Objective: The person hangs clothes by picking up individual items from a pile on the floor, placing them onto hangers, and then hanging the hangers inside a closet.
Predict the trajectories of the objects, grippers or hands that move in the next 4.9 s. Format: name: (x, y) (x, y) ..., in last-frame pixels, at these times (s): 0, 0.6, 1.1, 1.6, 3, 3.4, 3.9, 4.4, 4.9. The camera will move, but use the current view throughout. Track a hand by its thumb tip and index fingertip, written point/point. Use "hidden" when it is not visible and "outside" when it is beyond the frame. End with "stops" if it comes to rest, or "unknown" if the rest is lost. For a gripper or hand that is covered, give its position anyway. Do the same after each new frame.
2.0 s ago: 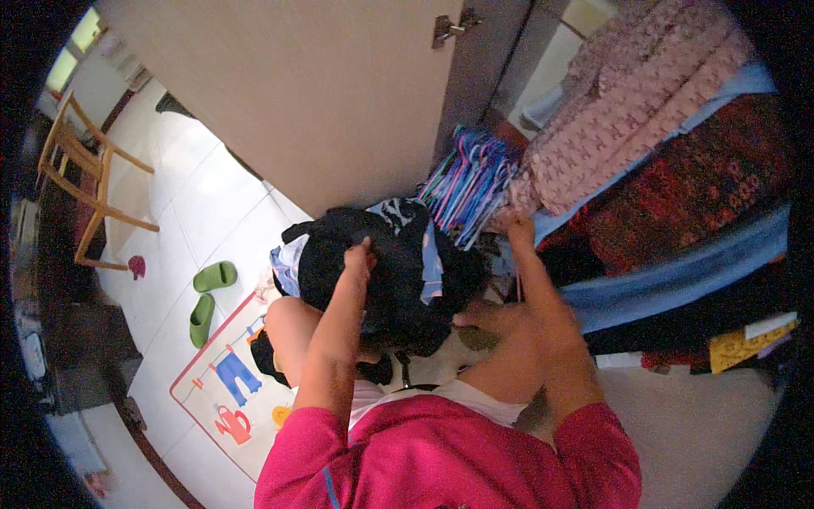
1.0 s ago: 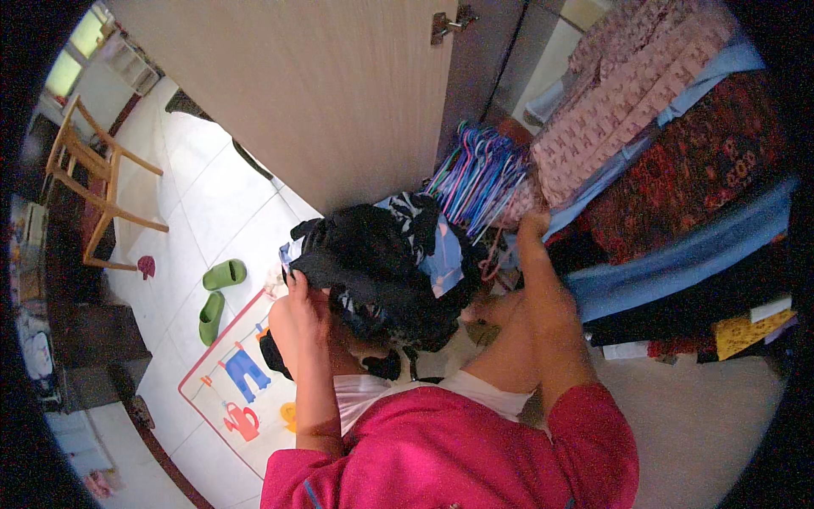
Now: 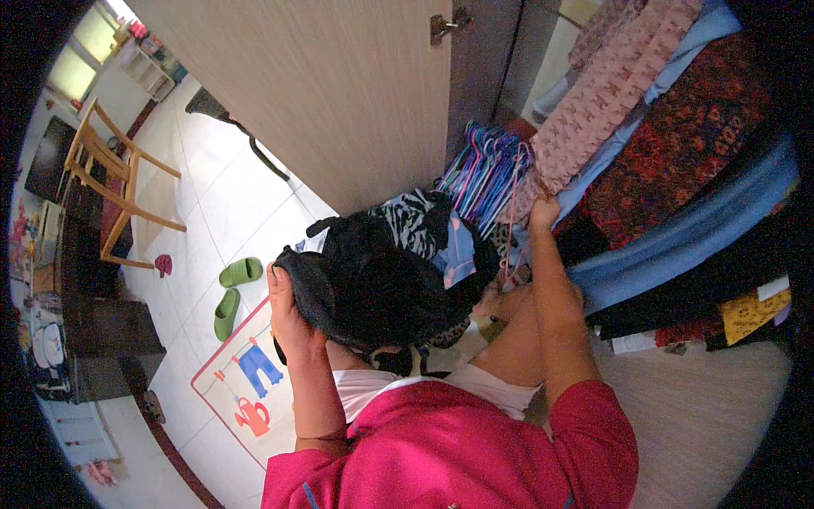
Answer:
black top with white neck label: (369, 295) (372, 281) (378, 280) (386, 276) (381, 303) (364, 255) (462, 226) (424, 303) (368, 208)
pink hanger: (520, 204) (535, 207) (523, 177) (476, 216) (431, 307) (446, 287) (514, 239) (515, 244) outside
left hand: (280, 262)/(299, 244) (301, 261)/(317, 243) (319, 260)/(329, 243) (342, 250)/(347, 239) (344, 233)/(350, 225) (429, 294)/(434, 275) (422, 311)/(417, 290) (355, 255)/(303, 214) (174, 153)/(178, 142)
right hand: (549, 192)/(549, 196) (554, 200)/(557, 193) (538, 187)/(539, 191) (489, 208)/(485, 208) (462, 320)/(453, 314) (447, 280)/(443, 283) (525, 210)/(519, 230) (476, 260)/(495, 270) unknown

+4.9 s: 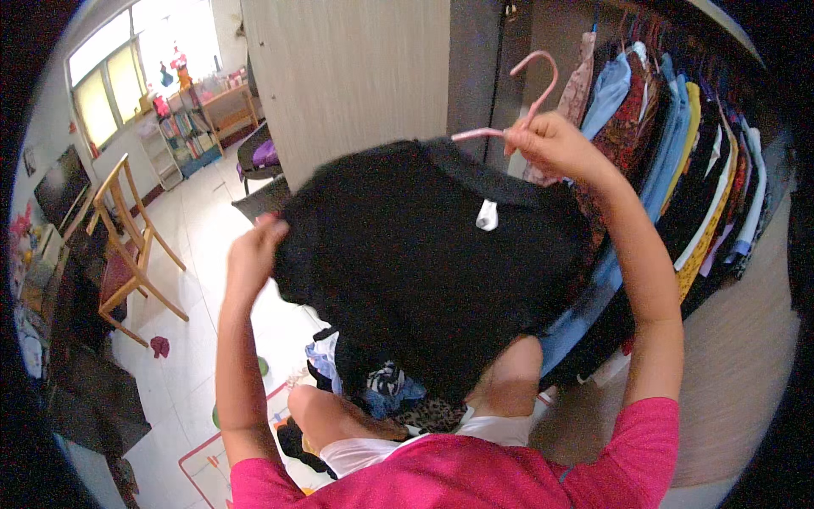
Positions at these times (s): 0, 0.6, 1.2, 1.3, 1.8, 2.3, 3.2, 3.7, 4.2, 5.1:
black top with white neck label: (426, 261) (439, 300) (442, 311) (441, 320) (413, 296) (496, 207) (510, 193) (556, 170) (591, 161) (558, 228)
pink hanger: (511, 131) (466, 176) (468, 194) (454, 206) (325, 136) (445, 55) (568, 7) (577, 8) (618, 30) hidden
left hand: (281, 228)/(278, 224) (359, 238)/(346, 234) (349, 242)/(337, 237) (345, 248)/(331, 241) (232, 230)/(234, 220) (483, 413)/(484, 383) (448, 270)/(426, 247) (551, 205)/(538, 182) (600, 236)/(595, 211) (497, 323)/(499, 319)
right hand: (515, 131)/(519, 152) (460, 187)/(472, 191) (460, 202)/(473, 211) (456, 219)/(470, 210) (539, 259)/(504, 271) (648, 101)/(618, 81) (572, 39)/(568, 45) (572, 19)/(571, 26) (627, 50)/(638, 53) (589, 260)/(592, 259)

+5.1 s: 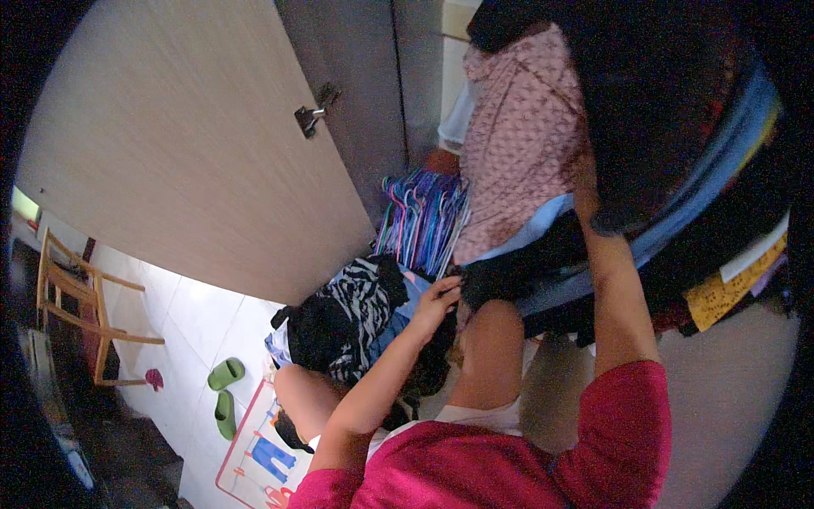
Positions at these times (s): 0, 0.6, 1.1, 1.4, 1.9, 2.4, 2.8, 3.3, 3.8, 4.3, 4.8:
pale blue-white hanger: hidden (483, 264) (471, 279) (455, 250) (467, 235) (433, 187) (440, 225) (415, 321) (425, 345) (430, 338) (433, 342)
zebra-print top: (360, 305) (360, 305) (360, 305) (360, 305) (360, 305) (360, 305) (360, 305) (360, 305) (360, 305) (360, 305) (397, 333)
black ruffled garment: (315, 333) (315, 333) (315, 333) (315, 333) (315, 333) (315, 333) (310, 336) (241, 432) (193, 414) (315, 345) (315, 345)
left hand: (456, 291)/(458, 281) (398, 325)/(401, 321) (368, 336)/(369, 333) (372, 340)/(375, 337) (361, 333)/(363, 330) (315, 353)/(297, 352) (279, 351)/(283, 345) (178, 474)/(160, 442) (116, 474)/(98, 457) (346, 342)/(336, 336) (392, 328)/(386, 322)
right hand: (571, 179)/(574, 176) (503, 215)/(504, 210) (478, 262)/(480, 250) (437, 249)/(450, 238) (461, 235)/(469, 228) (431, 207)/(429, 207) (433, 261)/(438, 243) (412, 325)/(415, 314) (421, 338)/(423, 333) (429, 339)/(430, 333) (431, 346)/(432, 339)

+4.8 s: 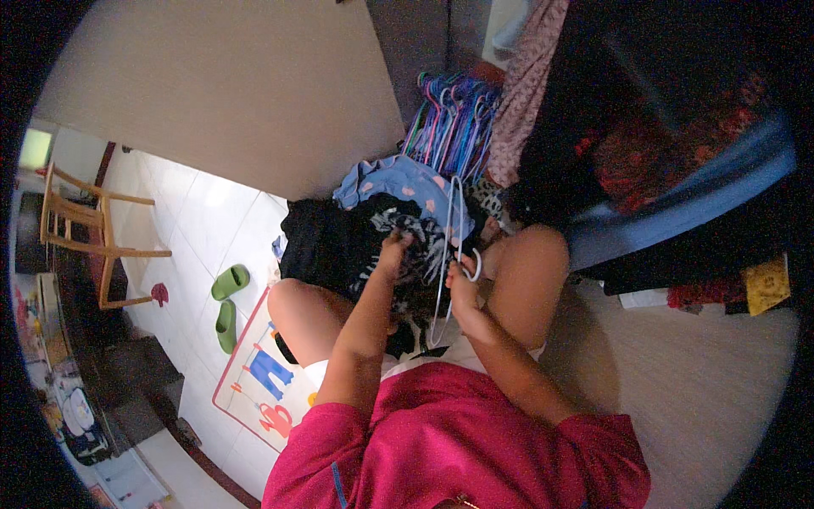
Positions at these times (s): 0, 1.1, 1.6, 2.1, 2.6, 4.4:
pale blue-white hanger: (453, 258) (455, 255) (497, 209) (432, 204) (436, 226) (427, 306)
zebra-print top: (413, 244) (367, 206) (358, 192) (394, 244) (317, 273) (364, 277)
left hand: (408, 239)/(402, 232) (141, 290)/(100, 233) (174, 243)/(171, 220) (414, 298)/(379, 258) (200, 258)/(218, 238) (307, 233)/(298, 219)
right hand: (450, 263)/(452, 255) (447, 232)/(462, 214) (496, 195)/(492, 176) (392, 229)/(406, 187) (416, 260)/(431, 244) (456, 326)/(456, 325)

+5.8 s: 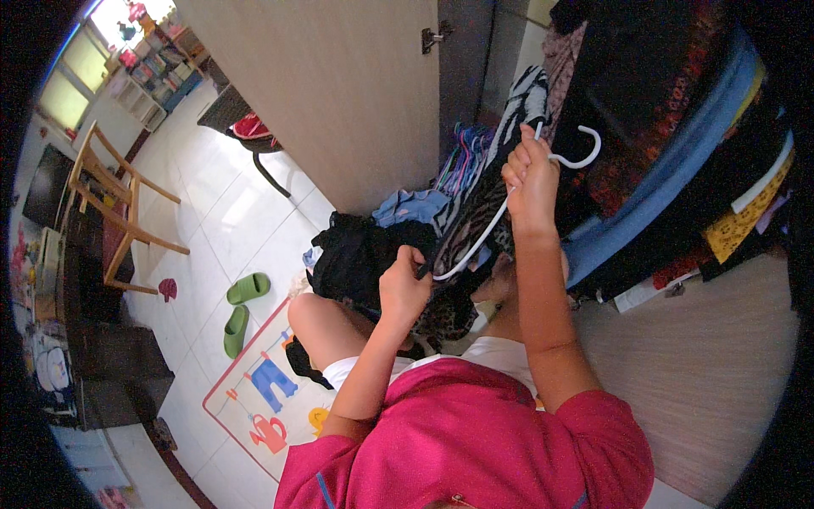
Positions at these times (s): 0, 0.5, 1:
pale blue-white hanger: (515, 191) (487, 198) (524, 181)
zebra-print top: (490, 191) (473, 213) (433, 246)
left hand: (426, 273)/(416, 260) (438, 264)/(427, 252) (310, 229)/(311, 215)
right hand: (529, 132)/(525, 129) (477, 185)/(477, 180) (509, 196)/(503, 192)

